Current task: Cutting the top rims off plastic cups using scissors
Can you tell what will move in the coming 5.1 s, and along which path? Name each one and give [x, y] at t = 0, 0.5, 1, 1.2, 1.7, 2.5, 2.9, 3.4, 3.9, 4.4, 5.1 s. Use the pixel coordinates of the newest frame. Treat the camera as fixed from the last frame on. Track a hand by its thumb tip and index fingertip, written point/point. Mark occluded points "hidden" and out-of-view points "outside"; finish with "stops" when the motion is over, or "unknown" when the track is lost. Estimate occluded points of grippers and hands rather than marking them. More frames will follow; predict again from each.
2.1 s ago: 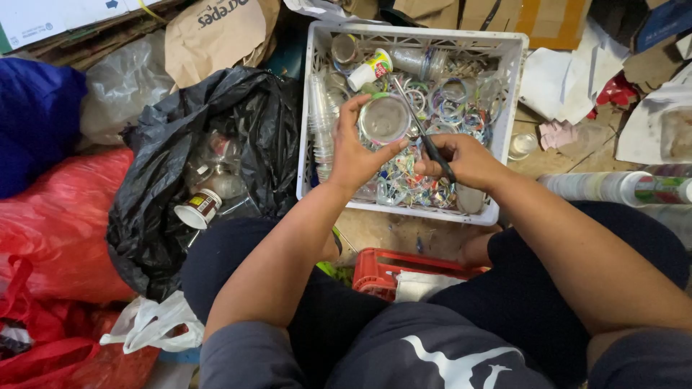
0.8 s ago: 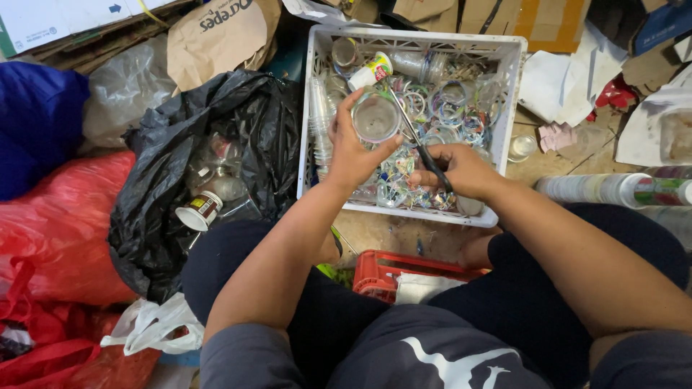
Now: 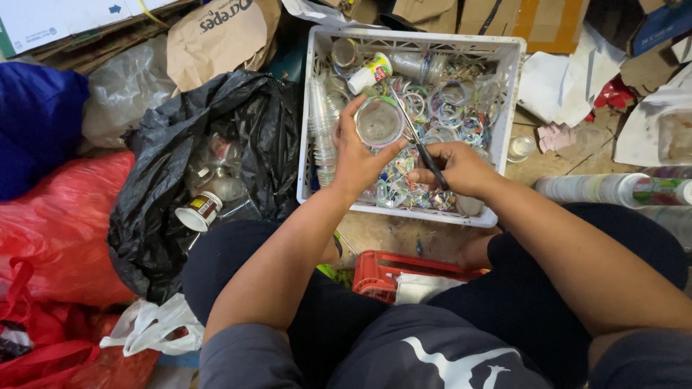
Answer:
left hand: [405, 147]/[363, 101] [404, 150]/[371, 97] [401, 155]/[375, 100] [400, 156]/[377, 99] [403, 146]/[366, 97] [410, 151]/[372, 102] [410, 151]/[371, 104] stops

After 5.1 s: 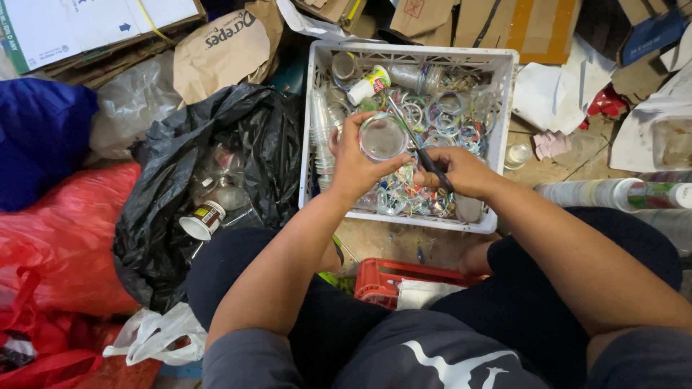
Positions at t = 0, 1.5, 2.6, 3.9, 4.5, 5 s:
black-handled scissors: [418, 149] [419, 149] [419, 148] [422, 149] [423, 147] [431, 144]
left hand: [411, 161]/[372, 116] [393, 157]/[367, 109] [405, 161]/[372, 114] [392, 161]/[375, 105] [390, 165]/[377, 115] [384, 158]/[381, 113]
right hand: [414, 180]/[426, 177] [415, 182]/[428, 179] [415, 180]/[430, 178] [422, 186]/[434, 179] [421, 184]/[432, 178] [427, 175]/[434, 168]

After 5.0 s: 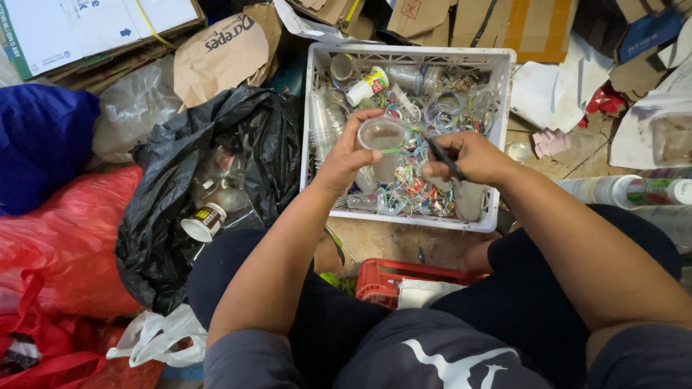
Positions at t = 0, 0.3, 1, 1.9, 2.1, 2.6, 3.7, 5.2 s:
black-handled scissors: [430, 143] [434, 120] [440, 116] [433, 123] [434, 122] [430, 123] [400, 160] [400, 160]
clear plastic cup: [382, 140] [410, 172] [405, 160] [399, 159] [399, 158] [400, 163] [355, 128] [355, 130]
left hand: [383, 157]/[379, 112] [406, 199]/[411, 150] [411, 191]/[404, 134] [411, 177]/[401, 139] [410, 178]/[398, 136] [412, 184]/[408, 139] [369, 143]/[347, 103] [370, 147]/[344, 108]
right hand: [426, 174]/[433, 167] [422, 156]/[430, 151] [424, 152]/[432, 149] [418, 157]/[425, 151] [420, 155]/[425, 149] [417, 155]/[424, 150] [401, 193]/[415, 175] [401, 189]/[417, 181]

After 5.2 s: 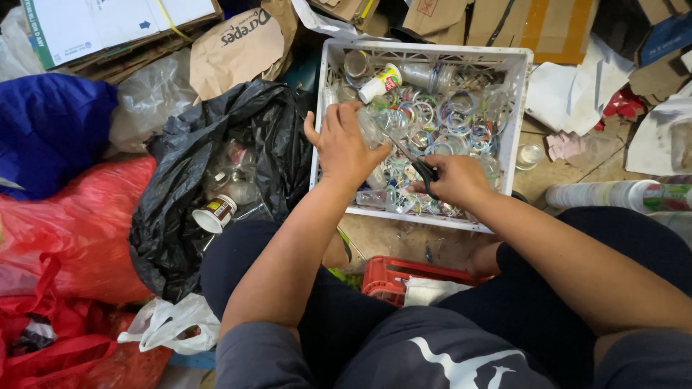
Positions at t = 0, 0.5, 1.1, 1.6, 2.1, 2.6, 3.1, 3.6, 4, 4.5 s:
black-handled scissors: [412, 160] [413, 156] [413, 155] [414, 154] [412, 155] [414, 153] [416, 152] [444, 121] [472, 106] [514, 102]
clear plastic cup: [368, 128] [368, 127] [370, 128] [373, 130] [374, 132] [374, 134] [373, 135] [403, 150] [412, 145] [436, 126]
left hand: [382, 145]/[358, 105] [389, 144]/[354, 103] [391, 148]/[359, 106] [391, 152]/[360, 109] [394, 155]/[363, 113] [389, 159]/[367, 115] [389, 156]/[372, 115] [410, 180]/[407, 125] [419, 179]/[412, 120] [415, 138]/[409, 105]
right hand: [412, 189]/[428, 181] [413, 188]/[431, 178] [415, 188]/[432, 178] [416, 187]/[434, 177] [417, 190]/[433, 174] [425, 185]/[435, 173] [419, 184]/[434, 173] [424, 153]/[436, 144] [440, 123]/[445, 127] [466, 129]/[479, 116]

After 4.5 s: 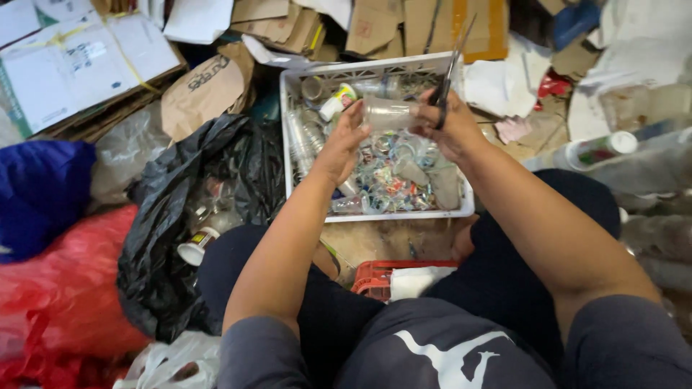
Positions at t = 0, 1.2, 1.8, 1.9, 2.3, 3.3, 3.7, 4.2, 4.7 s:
black-handled scissors: [447, 81] outside [614, 329] [608, 324] [617, 338] [656, 310] [550, 191] [418, 128] [395, 152]
clear plastic cup: [388, 115] [650, 288] [583, 325] [575, 321] [575, 321] hidden hidden hidden hidden
left hand: [371, 128]/[363, 101] [416, 156]/[412, 133] [551, 260]/[572, 237] [567, 286]/[583, 257] [578, 280]/[592, 257] [487, 159]/[497, 135] [350, 120]/[350, 102] [342, 200]/[330, 187] [343, 210]/[334, 199]
right hand: [412, 111]/[422, 99] [662, 305]/outside [590, 338]/[616, 339] [583, 334]/[606, 335] [597, 337]/[607, 340] [603, 304]/[628, 297] [495, 210]/[505, 192] [398, 154]/[410, 147] [378, 159]/[386, 160]

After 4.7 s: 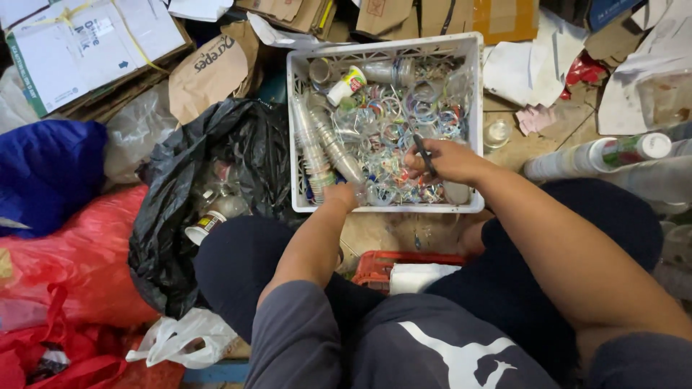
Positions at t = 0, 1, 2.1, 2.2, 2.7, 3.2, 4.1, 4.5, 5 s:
black-handled scissors: [421, 149] [437, 125] [380, 162] stops
clear plastic cup with green rim: hidden [386, 152] [327, 132] [327, 133] [329, 134] [330, 135] [328, 139] stops
left hand: [358, 202]/[349, 189] [406, 180]/[373, 127] [348, 156]/[316, 113] [350, 154]/[316, 113] [351, 153]/[316, 115] [352, 158]/[319, 117] stops
right hand: [402, 157]/[410, 156] [411, 149]/[415, 146] [402, 195]/[402, 172] [401, 196]/[400, 174] [400, 197]/[400, 176] [400, 198]/[398, 177] [403, 195]/[399, 171] stops

